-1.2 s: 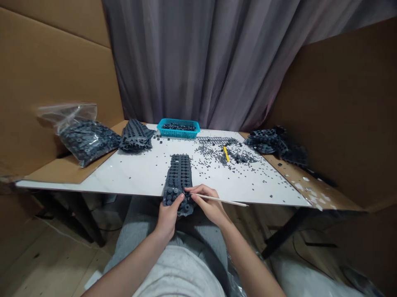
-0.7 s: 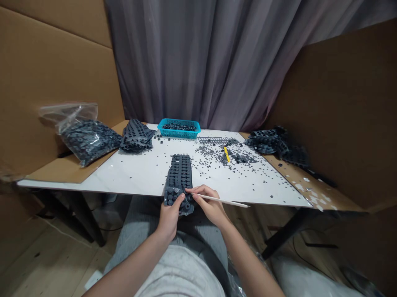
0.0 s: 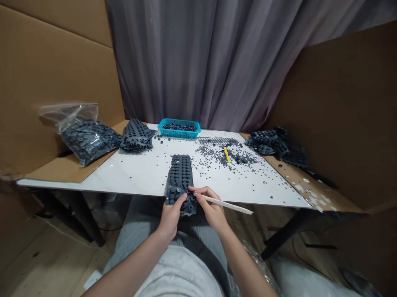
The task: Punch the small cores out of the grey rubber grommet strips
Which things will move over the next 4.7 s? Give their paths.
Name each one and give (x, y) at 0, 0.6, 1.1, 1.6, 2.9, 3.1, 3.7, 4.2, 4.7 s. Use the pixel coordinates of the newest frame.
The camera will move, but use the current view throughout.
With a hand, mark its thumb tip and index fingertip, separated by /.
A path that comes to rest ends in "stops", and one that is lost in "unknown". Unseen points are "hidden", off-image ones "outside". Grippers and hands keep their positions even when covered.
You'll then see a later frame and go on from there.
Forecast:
thin white stick: (223, 204) (226, 201) (226, 209) (225, 211) (225, 210) (225, 210) (224, 214) stops

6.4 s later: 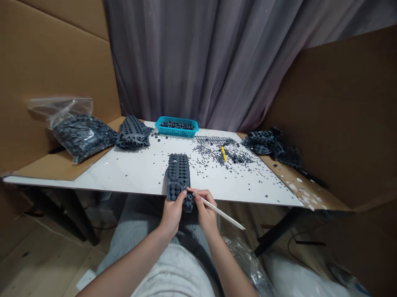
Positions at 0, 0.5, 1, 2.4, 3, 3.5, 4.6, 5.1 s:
grey rubber grommet strip: (179, 180) (179, 180) (178, 179) (178, 180) (179, 179) (178, 180) (179, 148) (180, 152)
thin white stick: (219, 211) (219, 217) (217, 220) (220, 215) (219, 223) (236, 194) (189, 134) (208, 144)
left hand: (186, 190)/(184, 187) (187, 190)/(184, 188) (186, 190)/(183, 187) (185, 191)/(184, 189) (185, 191)/(183, 189) (181, 193)/(178, 189) (180, 162)/(180, 164) (180, 154)/(181, 159)
right hand: (197, 195)/(195, 196) (196, 196)/(194, 197) (198, 195)/(195, 193) (195, 199)/(192, 198) (195, 198)/(191, 197) (216, 174)/(214, 171) (184, 123)/(191, 126) (193, 144)/(189, 141)

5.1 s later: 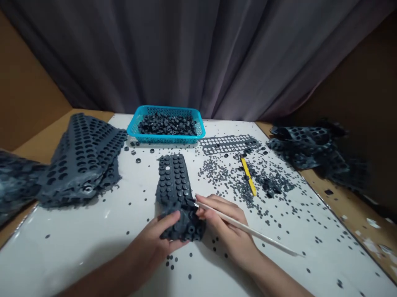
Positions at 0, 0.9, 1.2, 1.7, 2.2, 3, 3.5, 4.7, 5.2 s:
grey rubber grommet strip: (177, 194) (176, 196) (176, 197) (175, 198) (176, 198) (176, 200) (174, 210) (173, 204) (173, 204)
thin white stick: (247, 229) (244, 255) (245, 254) (243, 255) (232, 264) (250, 251) (246, 268) (244, 252) (235, 259)
left hand: (177, 211)/(178, 203) (189, 219)/(180, 204) (186, 215)/(181, 205) (184, 214)/(177, 203) (183, 215)/(179, 208) (184, 221)/(176, 209) outside/(166, 288) outside/(199, 265) outside/(198, 264)
right hand: (205, 212)/(195, 201) (201, 230)/(202, 234) (198, 229)/(201, 232) (197, 227)/(198, 232) (197, 232)/(194, 232) (205, 214)/(204, 213) (200, 251)/(198, 248) (204, 223)/(200, 223) (193, 232)/(193, 231)

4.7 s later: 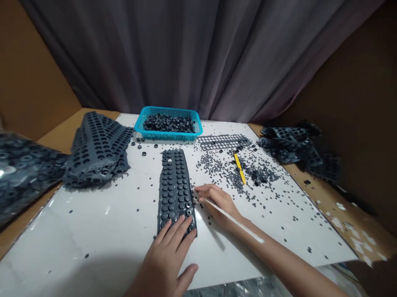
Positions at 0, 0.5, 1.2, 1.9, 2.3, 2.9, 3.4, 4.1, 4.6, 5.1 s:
thin white stick: (232, 219) (225, 225) (223, 211) (219, 194) (217, 209) (217, 178) (215, 203) (212, 192) (212, 199) (216, 177)
right hand: (201, 200)/(198, 201) (192, 208)/(192, 207) (192, 200)/(192, 200) (194, 190)/(193, 190) (189, 193)/(190, 194) (193, 179)/(192, 180) (189, 189)/(188, 190) (187, 183)/(188, 183) (187, 185)/(188, 185) (193, 173)/(192, 174)

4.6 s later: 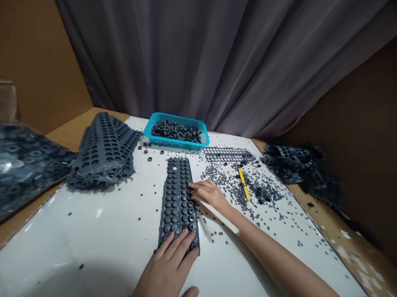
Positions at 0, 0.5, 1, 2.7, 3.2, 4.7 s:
thin white stick: (217, 214) (224, 191) (221, 199) (213, 189) (218, 185) (212, 179)
right hand: (192, 196)/(192, 197) (200, 184)/(198, 185) (195, 192)/(194, 193) (195, 186)/(194, 187) (198, 174)/(195, 176) (195, 169)/(193, 170)

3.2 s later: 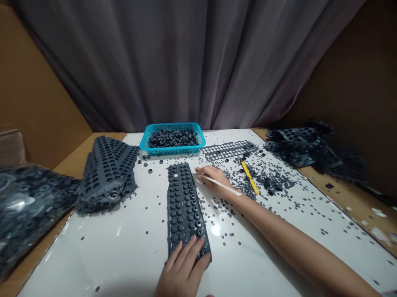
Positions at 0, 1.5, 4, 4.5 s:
thin white stick: (221, 185) (214, 179) (205, 168) (204, 164)
left hand: (216, 296)/(209, 257) (211, 280)/(210, 258) unknown
right hand: (198, 177)/(196, 179) (194, 172)/(193, 174) (189, 166)/(190, 168) (191, 164)/(191, 166)

